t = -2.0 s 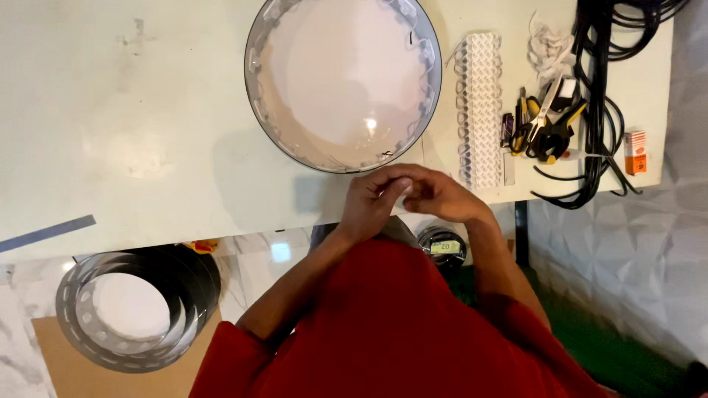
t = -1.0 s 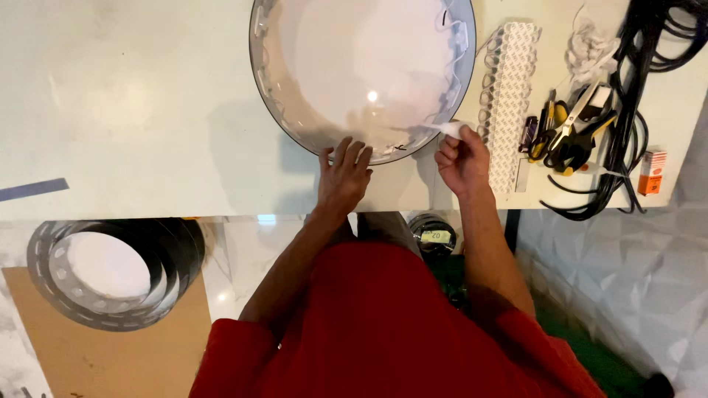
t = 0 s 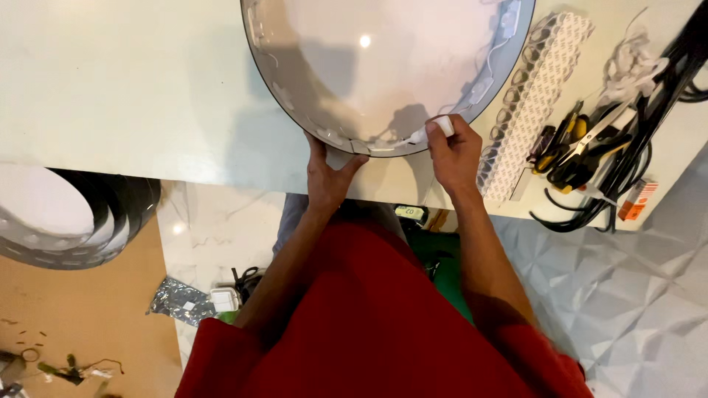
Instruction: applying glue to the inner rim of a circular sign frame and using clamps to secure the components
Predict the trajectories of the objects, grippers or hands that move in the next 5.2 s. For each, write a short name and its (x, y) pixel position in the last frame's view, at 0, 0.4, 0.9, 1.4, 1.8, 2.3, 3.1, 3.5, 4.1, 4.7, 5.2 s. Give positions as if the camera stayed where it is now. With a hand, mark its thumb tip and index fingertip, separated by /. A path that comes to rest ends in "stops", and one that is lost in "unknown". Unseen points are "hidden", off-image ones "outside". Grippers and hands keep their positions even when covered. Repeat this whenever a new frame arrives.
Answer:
circular sign frame with white base and LED modules: (385, 55) (385, 54) (385, 56) (388, 55) (387, 54) (387, 54) (387, 50) (385, 49) (385, 46) (365, 28) (366, 19)
small white glue bottle: (434, 129) (429, 130) (428, 130) (428, 131) (439, 128) (453, 123) (492, 95) (484, 96) (501, 89) (518, 97) (459, 89)
left hand: (372, 157)/(303, 122) (373, 156)/(303, 122) (371, 157)/(302, 123) (370, 157)/(302, 121) (370, 159)/(301, 122) (372, 158)/(302, 120) (375, 155)/(303, 118) (373, 156)/(305, 119) (374, 155)/(303, 120) (307, 111)/(255, 61) (279, 76)/(232, 41)
right hand: (431, 125)/(428, 127) (426, 126)/(424, 128) (426, 127)/(423, 131) (424, 127)/(421, 132) (436, 122)/(435, 130) (449, 118)/(449, 125) (483, 95)/(483, 102) (474, 98)/(478, 103) (493, 88)/(492, 95) (522, 85)/(511, 95) (454, 85)/(450, 93)

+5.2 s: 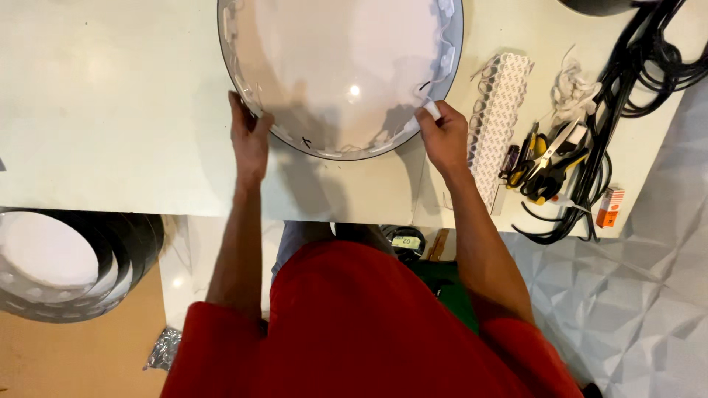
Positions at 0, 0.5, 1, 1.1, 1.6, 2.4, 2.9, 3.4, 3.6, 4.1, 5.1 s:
circular sign frame with white base and LED modules: (340, 64) (343, 65) (339, 65) (338, 67) (337, 72) (337, 73) (337, 73) (346, 79) stops
small white glue bottle: (425, 115) (422, 115) (426, 112) (430, 113) (435, 117) (437, 114) (448, 116) (431, 129) (422, 133) (411, 138) (443, 130)
left hand: (272, 114)/(231, 90) (350, 154)/(297, 148) (337, 157)/(284, 142) (330, 161)/(279, 143) (297, 150)/(251, 119) (295, 150)/(247, 117) (333, 162)/(278, 146) (275, 142)/(235, 96) (281, 145)/(237, 112) (330, 170)/(282, 151) (338, 175)/(289, 161)
right hand: (420, 112)/(418, 119) (418, 113)/(418, 121) (420, 114)/(420, 122) (426, 111)/(424, 120) (431, 114)/(430, 121) (431, 111)/(432, 118) (451, 105)/(446, 113) (429, 121)/(426, 125) (419, 125)/(416, 132) (406, 135)/(407, 142) (445, 122)/(441, 129)

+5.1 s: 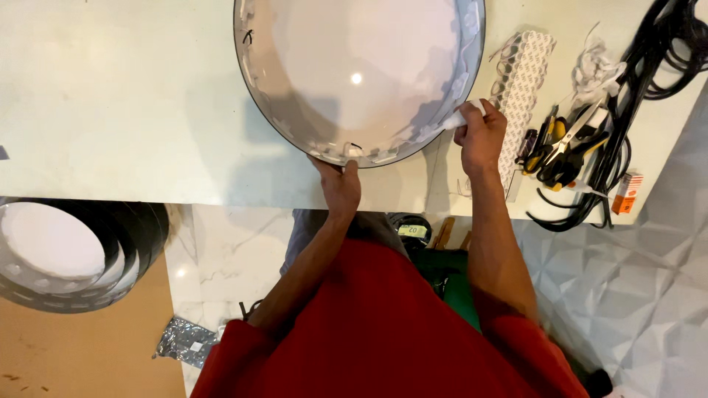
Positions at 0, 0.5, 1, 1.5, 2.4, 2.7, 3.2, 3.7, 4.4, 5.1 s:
circular sign frame with white base and LED modules: (358, 66) (363, 64) (364, 64) (363, 67) (361, 65) (361, 63) (361, 63) (360, 63) (359, 60) (374, 58)
small white glue bottle: (462, 115) (445, 118) (413, 126) (422, 125) (448, 118) (437, 119) (413, 122) (416, 122) (452, 116) (416, 123)
left hand: (351, 163)/(301, 149) (303, 132)/(263, 97) (346, 156)/(300, 141) (357, 156)/(308, 145) (324, 148)/(281, 121) (303, 134)/(268, 105) (354, 157)/(320, 142) (357, 156)/(320, 143) (342, 147)/(294, 133) (352, 148)/(313, 132)
right hand: (465, 106)/(460, 113) (440, 111)/(437, 118) (410, 125)/(409, 129) (419, 124)/(417, 130) (443, 112)/(441, 120) (432, 112)/(430, 119) (409, 120)/(408, 125) (412, 122)/(411, 128) (451, 109)/(447, 119) (413, 117)/(412, 122)

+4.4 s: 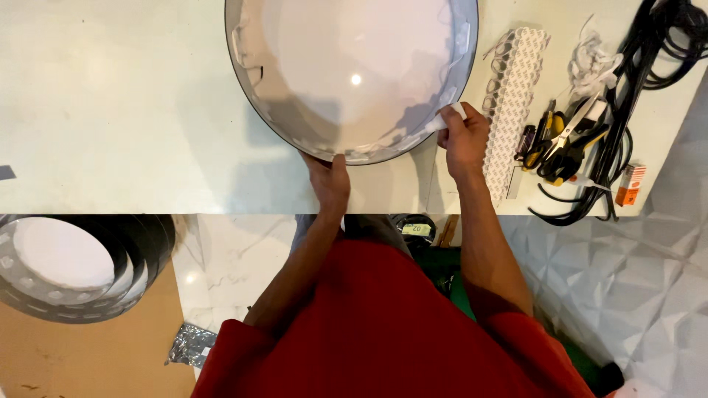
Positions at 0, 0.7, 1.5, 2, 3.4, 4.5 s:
circular sign frame with white base and LED modules: (352, 64) (366, 62) (366, 64) (365, 64) (356, 60) (356, 62)
small white glue bottle: (447, 116) (411, 125) (423, 123) (451, 116) (397, 124) (434, 116)
left hand: (339, 152)/(290, 140) (348, 153)/(310, 138) (355, 151)/(319, 138) (359, 159)/(312, 144) (333, 144)/(308, 131) (352, 146)/(304, 138)
right hand: (446, 109)/(442, 119) (408, 119)/(407, 124) (419, 118)/(420, 124) (450, 108)/(445, 114) (393, 122)/(389, 124) (431, 110)/(427, 116)

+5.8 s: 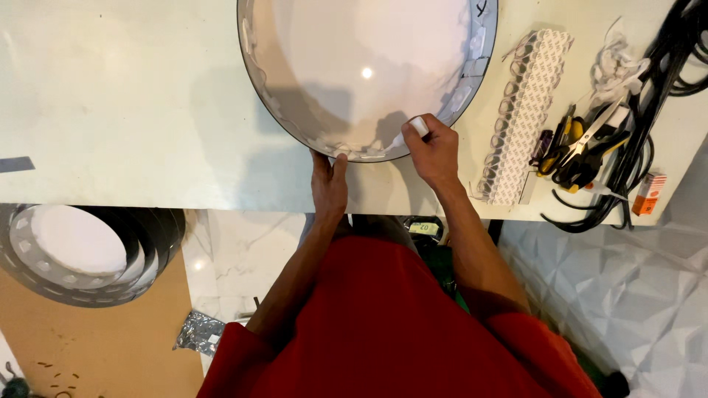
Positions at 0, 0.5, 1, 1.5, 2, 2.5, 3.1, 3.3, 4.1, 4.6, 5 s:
circular sign frame with white base and LED modules: (367, 63) (366, 64) (363, 63) (362, 67) (362, 67) (361, 69) (349, 69) (348, 71) stops
small white glue bottle: (415, 128) (430, 126) (457, 121) (424, 130) (415, 131) (427, 128) (461, 123) (453, 126) (427, 124) (441, 118) (466, 120)
left hand: (345, 152)/(310, 135) (346, 149)/(311, 134) (347, 156)/(301, 136) (322, 151)/(292, 126) (339, 153)/(305, 136) (340, 153)/(304, 139) (328, 153)/(284, 134) (311, 150)/(267, 125) (336, 157)/(297, 140) (337, 157)/(296, 139) (330, 162)/(294, 139)
right hand: (409, 127)/(407, 131) (423, 122)/(421, 128) (456, 115)/(450, 121) (417, 126)/(416, 131) (408, 128)/(407, 132) (419, 126)/(418, 132) (461, 120)/(454, 124) (450, 119)/(445, 125) (419, 123)/(418, 128) (431, 118)/(430, 123) (474, 110)/(463, 116)

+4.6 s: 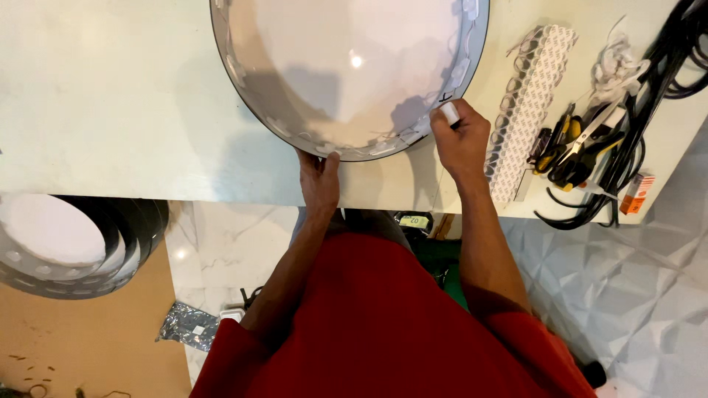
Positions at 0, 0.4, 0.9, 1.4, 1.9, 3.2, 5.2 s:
circular sign frame with white base and LED modules: (350, 61) (346, 61) (344, 60) (344, 60) (343, 58) (331, 3) (327, 38)
small white glue bottle: (446, 114) (471, 117) (468, 127) (442, 112) (452, 107) (492, 111) hidden
left hand: (337, 151)/(294, 130) (329, 155)/(291, 130) (287, 141)/(260, 106) (314, 139)/(281, 118) (315, 137)/(273, 116) (268, 127)/(244, 103) (269, 137)/(247, 103)
right hand: (436, 113)/(435, 118) (479, 107)/(468, 112) (469, 127)/(463, 122) (433, 112)/(431, 114) (444, 103)/(444, 107) (485, 123)/(534, 106) unknown

